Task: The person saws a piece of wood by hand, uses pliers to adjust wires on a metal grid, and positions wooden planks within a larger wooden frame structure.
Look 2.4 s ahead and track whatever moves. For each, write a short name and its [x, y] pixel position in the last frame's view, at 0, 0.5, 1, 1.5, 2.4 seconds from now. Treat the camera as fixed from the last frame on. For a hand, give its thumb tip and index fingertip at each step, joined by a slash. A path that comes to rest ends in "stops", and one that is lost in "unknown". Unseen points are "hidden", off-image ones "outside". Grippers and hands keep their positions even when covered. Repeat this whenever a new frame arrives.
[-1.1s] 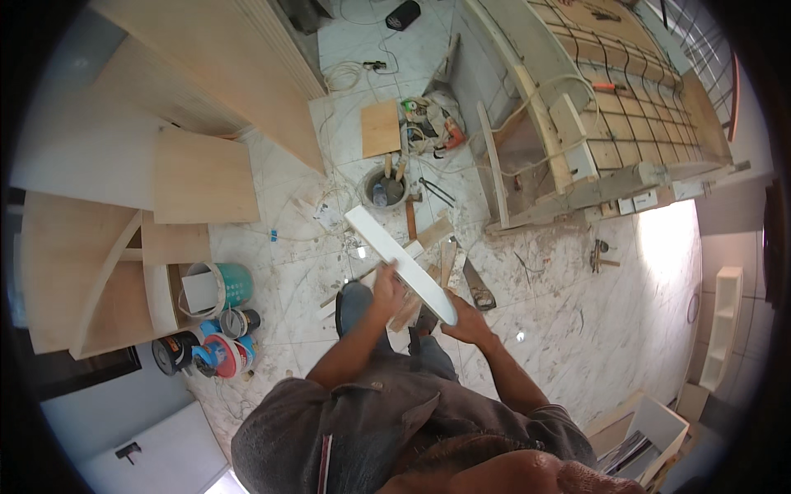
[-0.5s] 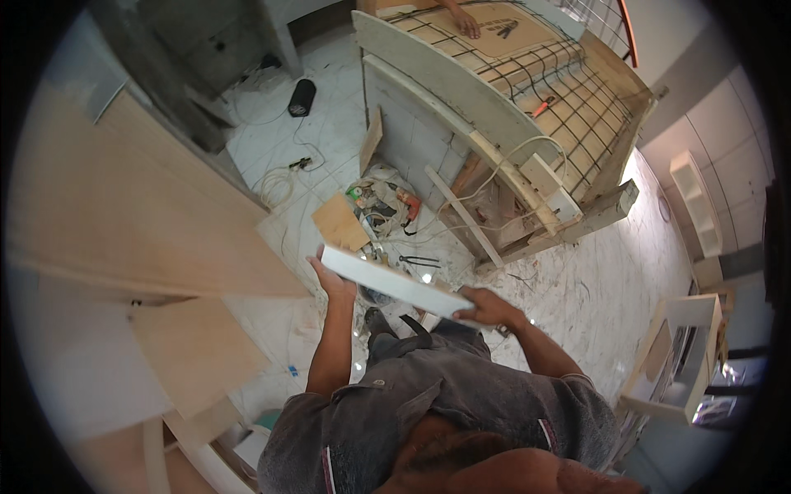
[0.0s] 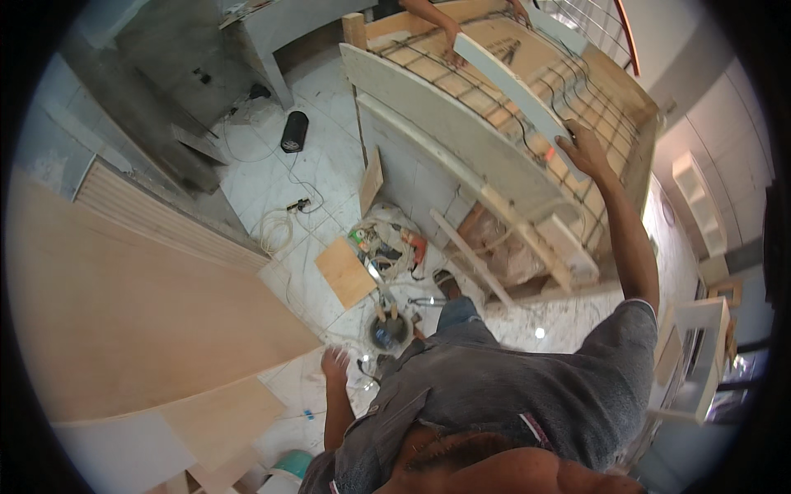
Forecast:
white wooden plank: [519, 96] [454, 61] [453, 67] stops
left hand: [324, 351]/[329, 347] [383, 380]/[383, 380] [382, 351]/[380, 355] [388, 336]/[385, 340] [405, 330]/[406, 332]
right hand: [557, 140]/[561, 128] [487, 83]/[489, 77] [473, 81]/[475, 77] [487, 97]/[483, 87] [497, 97]/[494, 85]

